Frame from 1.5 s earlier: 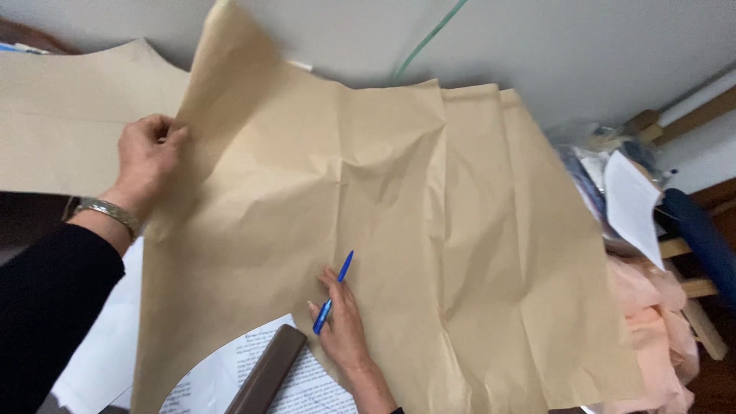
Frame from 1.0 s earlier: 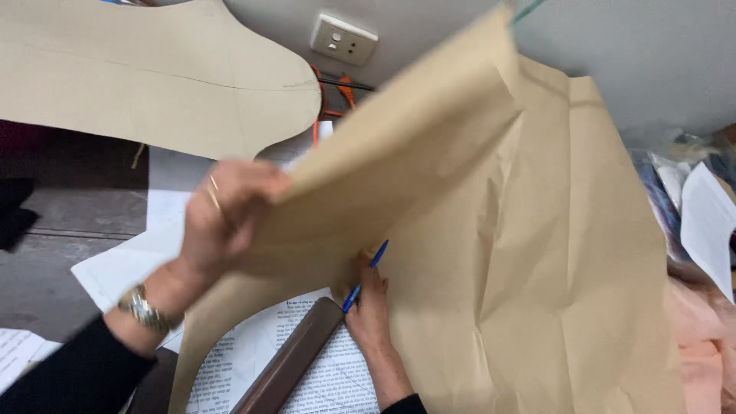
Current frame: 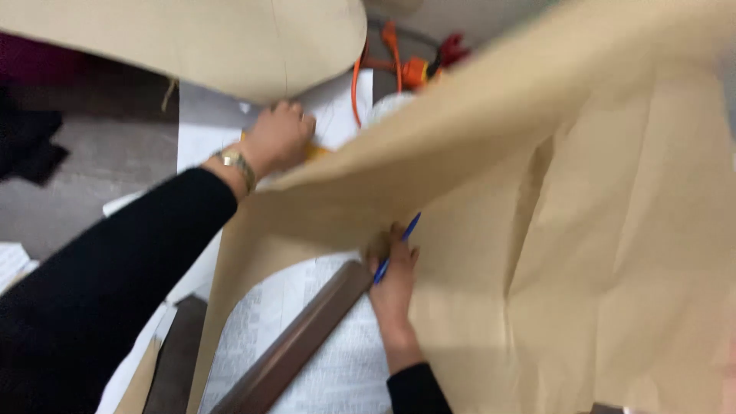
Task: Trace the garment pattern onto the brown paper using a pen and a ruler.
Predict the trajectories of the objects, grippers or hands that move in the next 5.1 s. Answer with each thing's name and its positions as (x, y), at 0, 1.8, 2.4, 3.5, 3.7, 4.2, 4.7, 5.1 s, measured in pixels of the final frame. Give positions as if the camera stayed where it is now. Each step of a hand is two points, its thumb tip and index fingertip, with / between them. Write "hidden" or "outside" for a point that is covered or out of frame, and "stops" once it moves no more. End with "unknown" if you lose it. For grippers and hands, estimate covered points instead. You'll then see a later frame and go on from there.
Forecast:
yellow ruler: (316, 153) outside outside outside outside outside outside outside
blue ballpoint pen: (397, 248) outside outside (368, 413) (376, 410) (384, 409) outside outside
left hand: (304, 144)/(303, 128) outside (283, 399)/(262, 391) outside outside outside outside unknown
right hand: (373, 256)/(393, 228) outside outside/(369, 410) outside/(345, 396) outside/(353, 393) outside/(364, 391) outside outside

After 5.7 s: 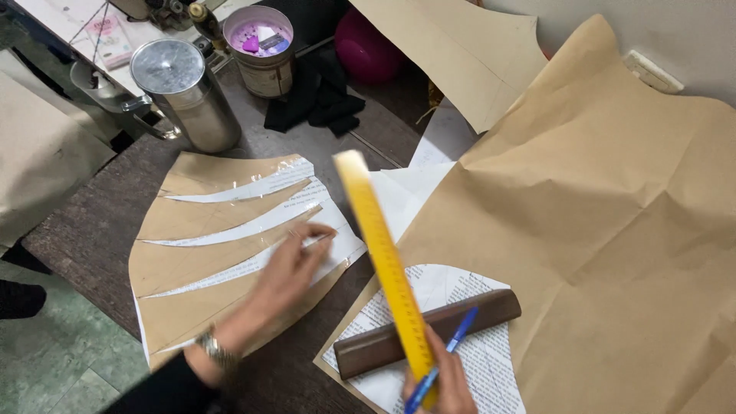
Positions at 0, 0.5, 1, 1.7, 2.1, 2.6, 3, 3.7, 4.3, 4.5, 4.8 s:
yellow ruler: (397, 293) (389, 274) (431, 312) (443, 339) (437, 338) (438, 336) (443, 338) (450, 393) outside (366, 378) outside
blue ballpoint pen: (442, 361) (427, 332) (468, 381) outside outside outside outside outside outside outside outside
left hand: (324, 240)/(333, 235) (281, 198)/(282, 190) (275, 206)/(277, 186) (302, 222)/(310, 205) (295, 224)/(308, 197) (314, 235)/(323, 223) (326, 257)/(336, 242) (447, 361)/(447, 353) (451, 335)/(438, 343) (409, 361)/(401, 377) outside
right hand: (401, 375)/(429, 329) (387, 342)/(417, 301) (422, 385)/(453, 350) (432, 413)/(463, 385) (430, 412)/(459, 382) (435, 413)/(462, 385) outside/(469, 391) outside outside outside outside

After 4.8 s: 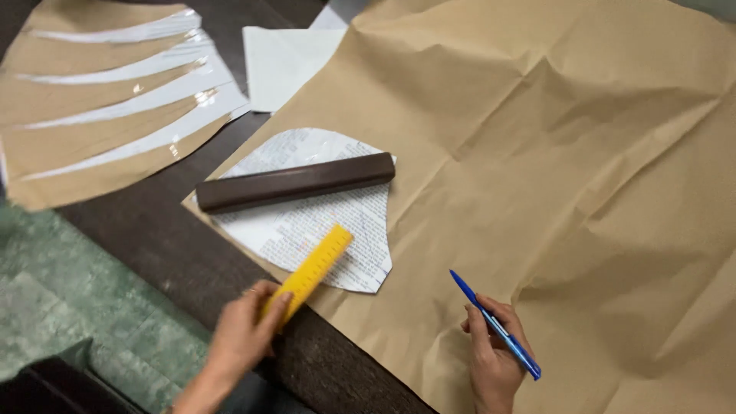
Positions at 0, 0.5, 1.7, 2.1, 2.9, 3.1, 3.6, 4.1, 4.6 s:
yellow ruler: (267, 316) (276, 348) (280, 362) (264, 323) (290, 379) (296, 378) (296, 383) stops
blue ballpoint pen: (496, 325) (420, 285) (417, 296) (426, 288) (454, 281) (447, 281) (446, 288) stops
left hand: (285, 300)/(285, 306) (300, 318)/(298, 329) (302, 315)/(302, 325) (289, 291)/(271, 281) (338, 329)/(330, 311) stops
right hand: (471, 309)/(475, 301) (408, 279)/(403, 263) (404, 289)/(395, 280) (415, 282)/(406, 272) (449, 275)/(436, 254) (434, 276)/(427, 260) (426, 280)/(424, 273) (420, 283)/(418, 276) (421, 281)/(418, 274)

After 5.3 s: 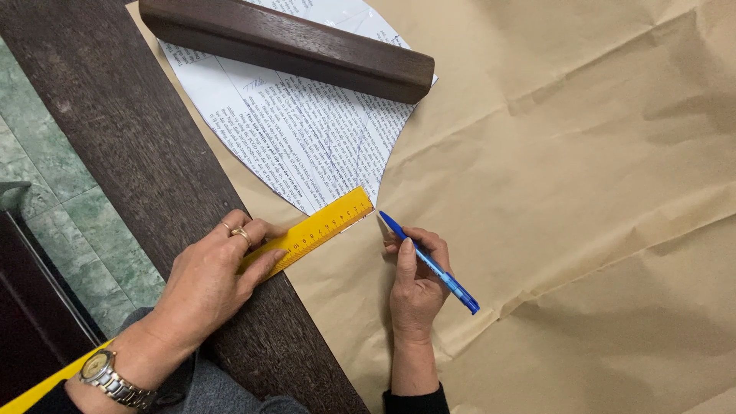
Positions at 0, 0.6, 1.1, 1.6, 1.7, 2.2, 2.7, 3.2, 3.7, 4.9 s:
blue ballpoint pen: (429, 262) (413, 266) stops
right hand: (407, 241)/(404, 231) (388, 247)/(385, 236) (387, 246)/(384, 236) (391, 244)/(387, 236) (390, 244)/(388, 236) (392, 244)/(388, 235) (394, 242)/(391, 233) (392, 243)/(388, 235) (391, 243)/(388, 236) (386, 245)/(383, 237)

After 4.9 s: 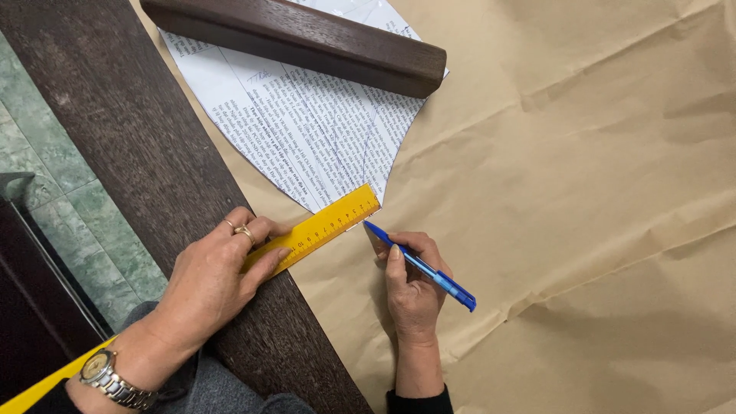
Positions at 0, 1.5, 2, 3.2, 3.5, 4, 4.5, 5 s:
right hand: (392, 246)/(389, 237) (401, 242)/(398, 232) stops

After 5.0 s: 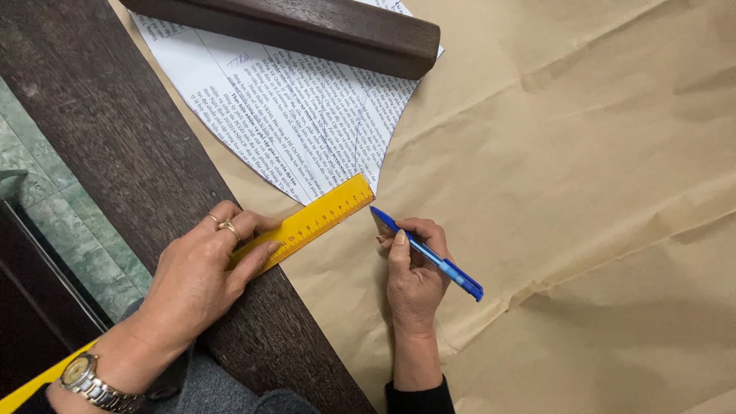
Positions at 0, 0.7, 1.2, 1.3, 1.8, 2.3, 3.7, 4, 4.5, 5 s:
yellow ruler: (183, 297) (182, 298) (182, 298) (182, 299) (182, 299) (182, 300) (180, 302) (186, 298) (64, 285) hidden
blue ballpoint pen: (425, 253) (419, 255) (420, 255) (419, 255) (414, 256) (415, 257) (407, 261) (423, 258) (444, 246) (199, 358)
left hand: (273, 247)/(275, 225) (273, 247)/(275, 225) (273, 246)/(276, 225) (273, 246)/(276, 225) (272, 247)/(276, 224) (273, 248)/(276, 225) (273, 248)/(275, 226) (274, 245)/(274, 224) (180, 214)/(188, 199) unknown
right hand: (400, 231)/(396, 224) (389, 235)/(386, 226) (390, 234)/(387, 226) (390, 234)/(387, 226) (383, 238)/(382, 231) (382, 238)/(381, 231) (374, 243)/(372, 238) (389, 241)/(386, 239) (428, 226)/(414, 208) (138, 352)/(137, 297)

